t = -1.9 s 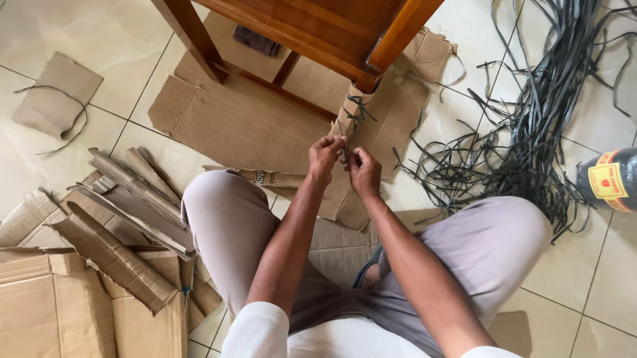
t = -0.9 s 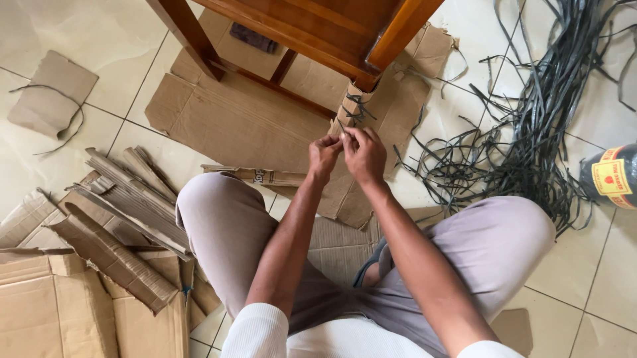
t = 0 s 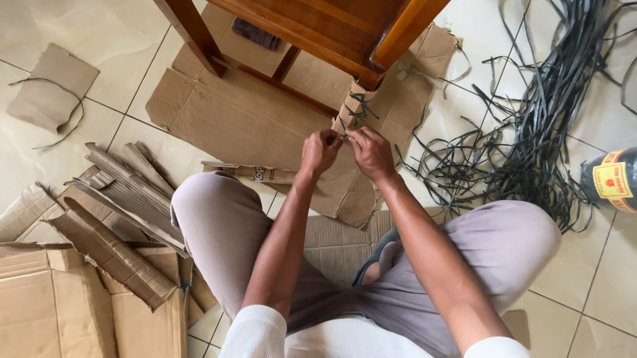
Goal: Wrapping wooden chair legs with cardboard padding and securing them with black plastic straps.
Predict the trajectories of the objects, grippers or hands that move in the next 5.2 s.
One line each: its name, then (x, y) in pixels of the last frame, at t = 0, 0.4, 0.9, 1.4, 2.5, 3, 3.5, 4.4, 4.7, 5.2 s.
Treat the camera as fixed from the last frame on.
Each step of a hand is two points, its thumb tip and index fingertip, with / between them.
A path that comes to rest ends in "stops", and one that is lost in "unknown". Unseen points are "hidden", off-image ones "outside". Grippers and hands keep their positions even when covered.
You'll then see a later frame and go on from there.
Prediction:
black plastic strap: (344, 134) (342, 130) (346, 129) (347, 131) (349, 122) stops
left hand: (340, 143)/(340, 139) (328, 123)/(338, 131) (341, 130)/(341, 131) (341, 145)/(341, 133) (327, 135)/(327, 135) (326, 128)/(327, 128) (329, 135)/(340, 129) (344, 135)/(344, 135) (346, 128)/(346, 129) (347, 127)/(346, 124)
right hand: (352, 139)/(346, 135) (350, 138)/(347, 135) (350, 135)/(350, 133) (350, 137)/(350, 136) (366, 122)/(369, 120) (367, 120)/(371, 118) (359, 134)/(360, 129) (351, 133)/(347, 126) (353, 131)/(349, 128) (350, 133)/(351, 131)

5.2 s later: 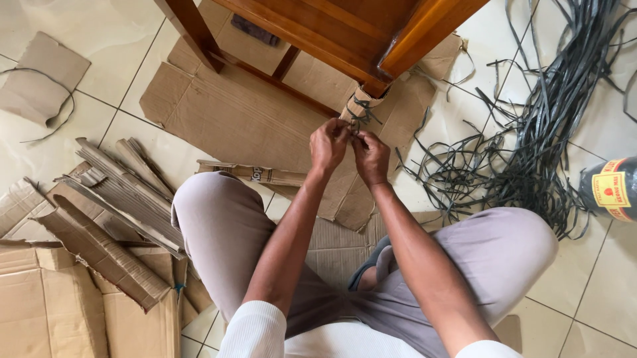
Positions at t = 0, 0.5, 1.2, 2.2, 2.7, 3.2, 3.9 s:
left hand: (349, 131)/(347, 127) (349, 130)/(348, 128) (349, 127)/(349, 130) (345, 131)/(343, 130) (343, 124)/(343, 128) (341, 120)/(341, 124) (356, 132)/(353, 132)
right hand: (352, 137)/(353, 135) (353, 137)/(352, 135) (355, 134)/(357, 131) (351, 136)/(351, 135) (351, 137)/(352, 133) (362, 140)/(362, 141) (357, 145)/(356, 150)

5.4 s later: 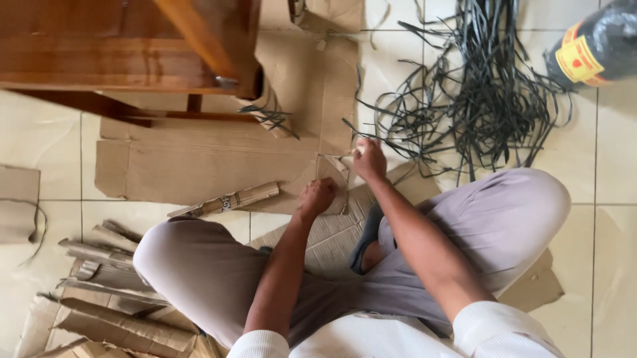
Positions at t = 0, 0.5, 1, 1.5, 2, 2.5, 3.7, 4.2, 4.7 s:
black plastic strap: hidden (371, 138) (308, 154) (292, 160) (272, 159) (326, 67) (254, 117) (257, 126) (263, 127)
left hand: (334, 188)/(333, 190) (332, 189)/(335, 184) (304, 150)/(310, 155) (281, 152)/(282, 155) (247, 160)/(249, 164) (238, 159)/(239, 155) (265, 141)/(244, 124) (258, 131)/(259, 128) (258, 142)/(262, 140)
right hand: (356, 151)/(358, 144) (369, 149)/(366, 137) (311, 167)/(307, 161) (303, 166)/(300, 162) (305, 162)/(302, 157) (338, 64)/(341, 61) (256, 104)/(262, 100) (262, 106)/(269, 105) (279, 119)/(279, 121)

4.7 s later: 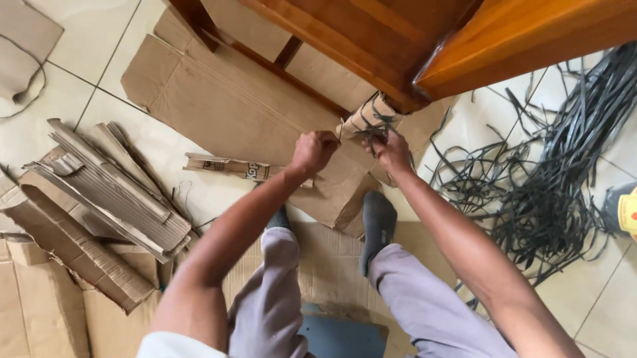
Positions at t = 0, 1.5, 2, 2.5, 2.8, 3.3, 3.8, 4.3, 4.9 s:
left hand: (335, 147)/(338, 146) (347, 145)/(350, 140) (351, 150)/(354, 147) (347, 128)/(350, 128) (352, 134)/(350, 133) (349, 142)/(348, 139) (339, 144)/(340, 144) (331, 128)/(329, 129) (340, 145)/(343, 145)
right hand: (365, 134)/(364, 135) (353, 133)/(358, 136) (362, 141)/(357, 136) (357, 137)/(357, 137) (358, 135)/(361, 138) (358, 139)/(355, 137) (362, 133)/(371, 138) (376, 137)/(381, 140) (358, 132)/(360, 134)

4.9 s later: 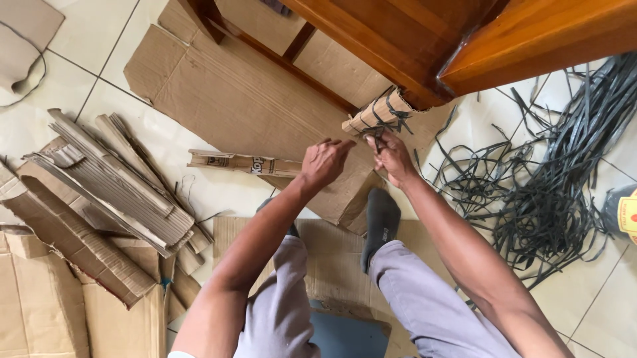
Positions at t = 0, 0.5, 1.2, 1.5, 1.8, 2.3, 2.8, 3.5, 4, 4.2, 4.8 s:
black plastic strap: (359, 133) (357, 137) (357, 134) (358, 135) (357, 136) (354, 139) (359, 138) (365, 134) (364, 133) (365, 136) (350, 122)
left hand: (348, 150)/(350, 150) (355, 145)/(356, 141) (357, 136)/(356, 138) (355, 136)/(356, 139) (357, 137)/(357, 140) (352, 146)/(353, 134) (354, 142)/(356, 138) (344, 133)/(346, 130) (350, 133)/(351, 125) (347, 134)/(341, 125) (357, 155)/(358, 145)
right hand: (368, 138)/(369, 139) (365, 144)/(360, 140) (364, 142)/(360, 140) (362, 138)/(363, 135) (360, 141)/(358, 136) (357, 147)/(357, 142) (361, 145)/(360, 141) (377, 145)/(381, 143) (372, 158)/(375, 154) (377, 151)/(379, 149) (408, 173)/(405, 168)

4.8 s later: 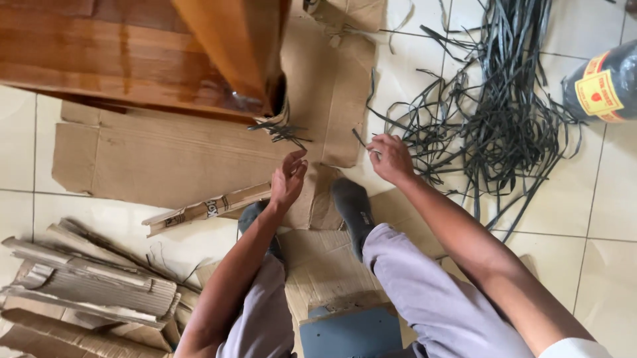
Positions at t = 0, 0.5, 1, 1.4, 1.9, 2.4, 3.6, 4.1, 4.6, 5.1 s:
black plastic strap: (367, 105) (367, 105) (367, 104) (360, 101) (330, 142) (312, 145) (306, 125) (267, 135) (276, 139) (276, 142)
left hand: (307, 160)/(306, 150) (307, 163)/(309, 154) (309, 165)/(311, 157) (314, 158)/(315, 148) (323, 156)/(330, 139) (282, 157)/(282, 156) (264, 140)/(254, 128) (273, 135)/(269, 137) (278, 149)/(279, 145) (280, 151)/(283, 148)
right hand: (372, 153)/(367, 149) (369, 155)/(369, 151) (386, 132)/(384, 126) (362, 101)/(363, 92) (336, 142)/(330, 140) (356, 131)/(363, 137) (328, 120)/(333, 112) (289, 102)/(293, 114) (323, 120)/(332, 119) (318, 128)/(322, 135)

